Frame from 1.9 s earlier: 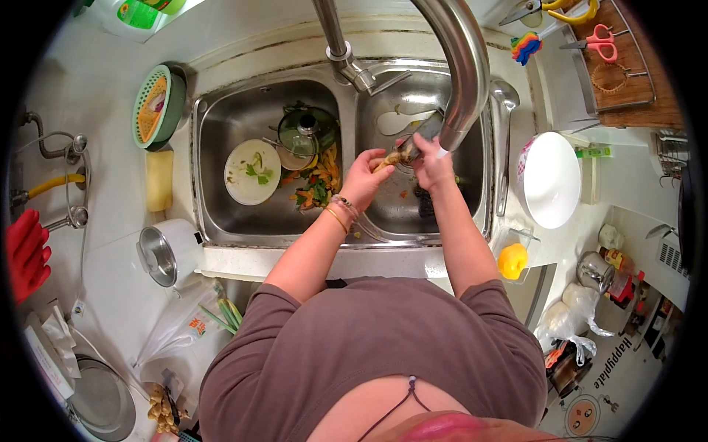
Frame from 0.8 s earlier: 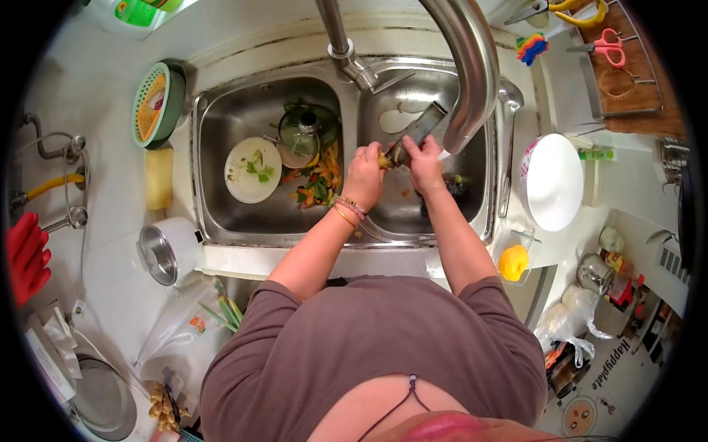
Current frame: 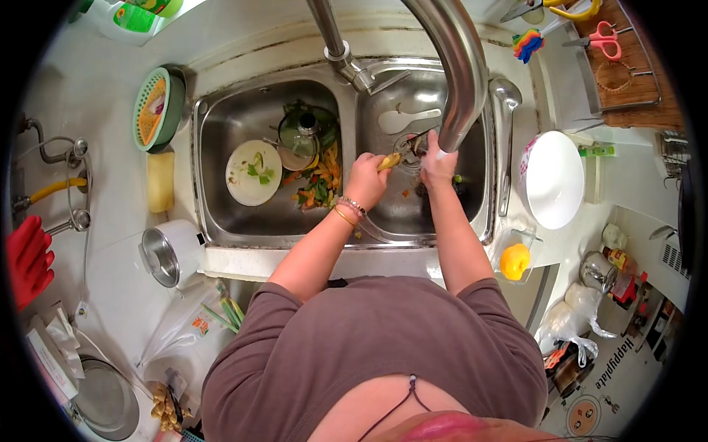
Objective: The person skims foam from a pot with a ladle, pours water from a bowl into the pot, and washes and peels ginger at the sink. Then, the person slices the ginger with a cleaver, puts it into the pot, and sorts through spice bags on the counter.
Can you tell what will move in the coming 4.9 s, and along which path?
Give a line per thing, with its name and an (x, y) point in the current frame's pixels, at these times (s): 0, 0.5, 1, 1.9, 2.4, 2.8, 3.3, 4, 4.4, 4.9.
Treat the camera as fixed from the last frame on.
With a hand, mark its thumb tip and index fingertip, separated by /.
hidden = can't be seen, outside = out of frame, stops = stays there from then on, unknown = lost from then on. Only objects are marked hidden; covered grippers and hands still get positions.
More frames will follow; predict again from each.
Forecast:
flat metal peeler: (425, 141) (414, 143) (415, 146) (418, 147) (418, 134) (417, 138) (414, 124) (415, 137) (415, 145) (454, 126)
left hand: (389, 168)/(387, 157) (385, 166)/(383, 161) (385, 158)/(380, 153) (389, 165)/(390, 155) (377, 159)/(383, 165) (380, 162)/(381, 167) (384, 166)/(388, 168) (388, 160)/(400, 165) (402, 168)/(404, 167) (401, 173)/(404, 173)
right hand: (423, 132)/(428, 130) (412, 142)/(420, 138) (425, 137)/(428, 134) (422, 139)/(420, 136) (415, 134)/(413, 129) (418, 131)/(417, 128) (403, 138)/(406, 135) (416, 139)/(418, 136) (420, 138)/(422, 135) (427, 136)/(432, 136)

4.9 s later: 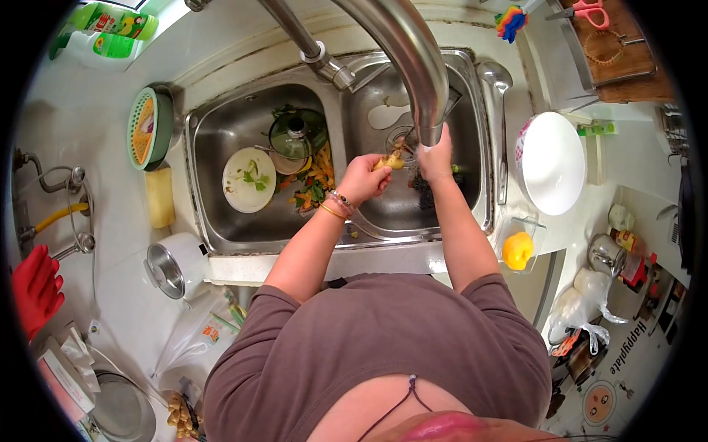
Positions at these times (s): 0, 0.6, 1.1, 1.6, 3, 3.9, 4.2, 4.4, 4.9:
piece of ginger: (389, 162) (386, 166) (384, 157) (385, 163) (419, 161) (415, 166) (411, 161) (414, 159) (390, 158)
flat metal peeler: (442, 116) (402, 127) (445, 121) (411, 140) (478, 144) (460, 132) (450, 131) (454, 141) (425, 159)
left hand: (391, 169)/(394, 169) (374, 159)/(378, 168) (376, 152)/(380, 164) (378, 159)/(380, 164) (416, 151)/(423, 149) (416, 156)/(422, 161) (411, 151)/(416, 159) (409, 149)/(415, 160) (383, 143)/(392, 151)
right hand: (416, 128)/(422, 128) (398, 137)/(393, 135) (414, 134)/(416, 133) (413, 137)/(418, 136) (459, 143)/(463, 144) (445, 136)/(448, 133) (433, 140)/(436, 135) (441, 142)/(444, 137) (405, 160)/(400, 156)

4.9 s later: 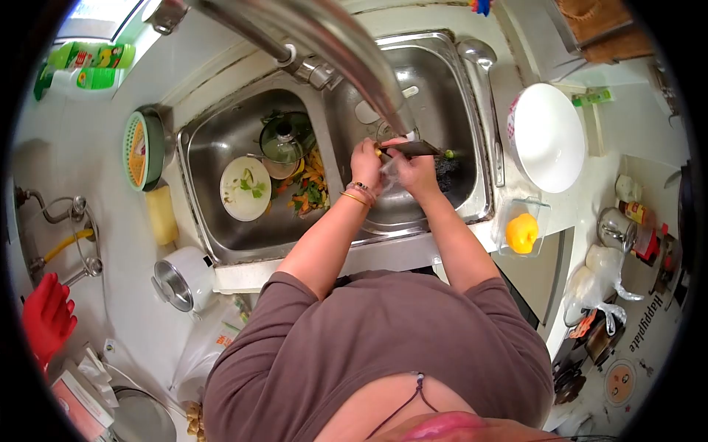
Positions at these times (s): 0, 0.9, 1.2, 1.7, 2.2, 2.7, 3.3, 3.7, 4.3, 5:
piece of ginger: (378, 151) (360, 151) (359, 147) (360, 146) (360, 144) (367, 147) (384, 139) stops
flat metal peeler: (412, 148) (377, 178) (389, 146) (388, 160) (371, 177) (407, 147) (414, 165) (410, 169) (435, 158) (396, 187)
left hand: (369, 136)/(380, 144) (347, 135)/(355, 135) (342, 129)/(351, 128) (344, 130)/(355, 132) (346, 131)/(344, 127) (351, 127)/(362, 128) (379, 124)/(387, 136) (378, 127)/(381, 133) (381, 125)/(385, 132) (380, 122)/(391, 127)
right hand: (391, 151)/(386, 148) (371, 151)/(363, 145) (376, 146)/(372, 138) (375, 149)/(374, 139) (372, 154)/(366, 144) (387, 149)/(384, 140) (403, 148)/(398, 138) (394, 158)/(391, 144) (402, 143)/(399, 135) (390, 169)/(384, 158)

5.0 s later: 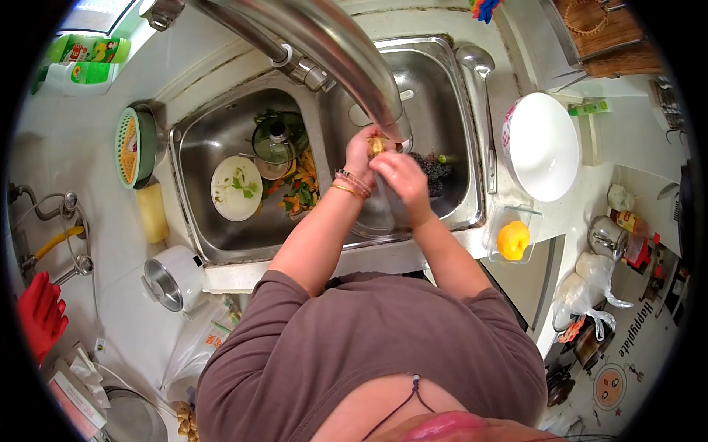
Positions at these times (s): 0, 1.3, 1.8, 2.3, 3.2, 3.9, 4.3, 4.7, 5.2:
piece of ginger: (376, 145) (376, 144) (377, 143) (408, 141) (416, 138) (373, 141) (399, 150) (393, 128) (385, 112)
flat metal peeler: (389, 194) (423, 169) (386, 195) (458, 179) (447, 158) (388, 171) stops
left hand: (374, 126)/(385, 131) (366, 120)/(382, 122) (375, 128)/(386, 130) (400, 121)/(416, 129) (423, 144)/(420, 140) (371, 125)/(383, 125) (390, 130)/(399, 134) (387, 120)/(400, 116) (396, 112)/(395, 115)
right hand: (384, 174)/(378, 164) (399, 153)/(400, 143) (387, 171)/(382, 156) (445, 167)/(445, 163) (431, 173)/(442, 166) (379, 125)/(381, 119) (402, 147)/(402, 139) (400, 113)/(393, 111) (407, 135)/(400, 118)

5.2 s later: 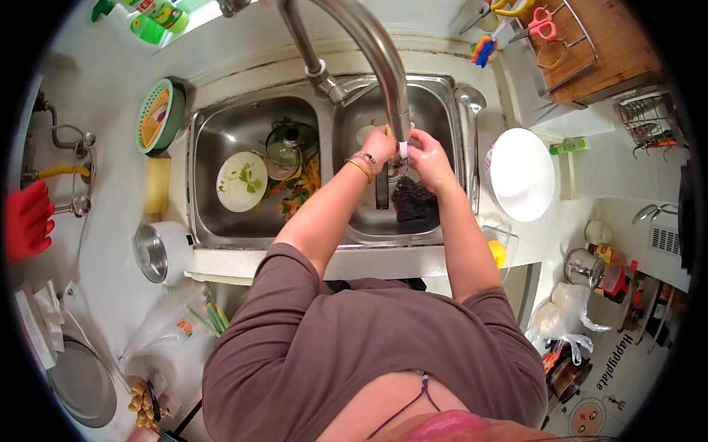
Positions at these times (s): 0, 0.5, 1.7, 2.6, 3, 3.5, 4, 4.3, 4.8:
piece of ginger: (389, 131) hidden (304, 166) (356, 226) (365, 228) (367, 232) (368, 237) (369, 239) (395, 236)
left hand: (399, 132)/(397, 135) (393, 92)/(386, 94) (310, 182)/(305, 172) (359, 236)/(360, 229) (367, 223)/(370, 222) unknown
right hand: (406, 149)/(401, 136) (405, 187)/(403, 179) (397, 224)/(399, 208) (456, 260)/(447, 252) (592, 248)/(590, 240) unknown

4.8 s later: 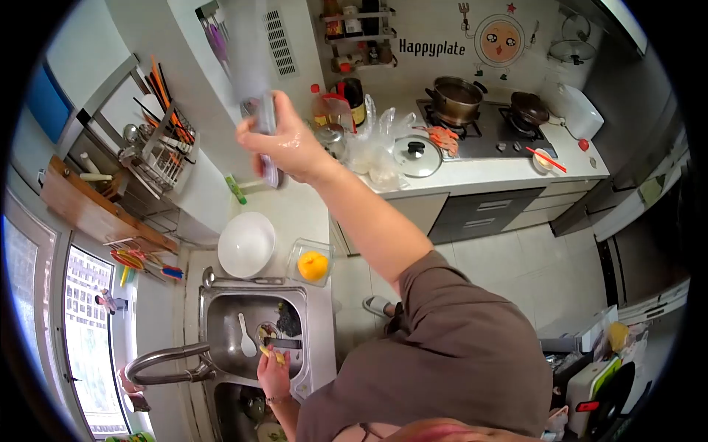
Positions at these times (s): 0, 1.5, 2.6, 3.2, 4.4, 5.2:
piece of ginger: (273, 355) (314, 361) (317, 390) stops
steel cleaver: (252, 77) (299, 290) (321, 375) (317, 379) (319, 384) (317, 387)
left hand: (268, 353)/(271, 346) (320, 361)/(309, 361) (328, 389)/(320, 387) stops
right hand: (250, 131)/(265, 116) (326, 267)/(314, 270) (338, 352)/(331, 353) (337, 355)/(330, 356) (336, 359)/(331, 360) (334, 362)/(329, 362)

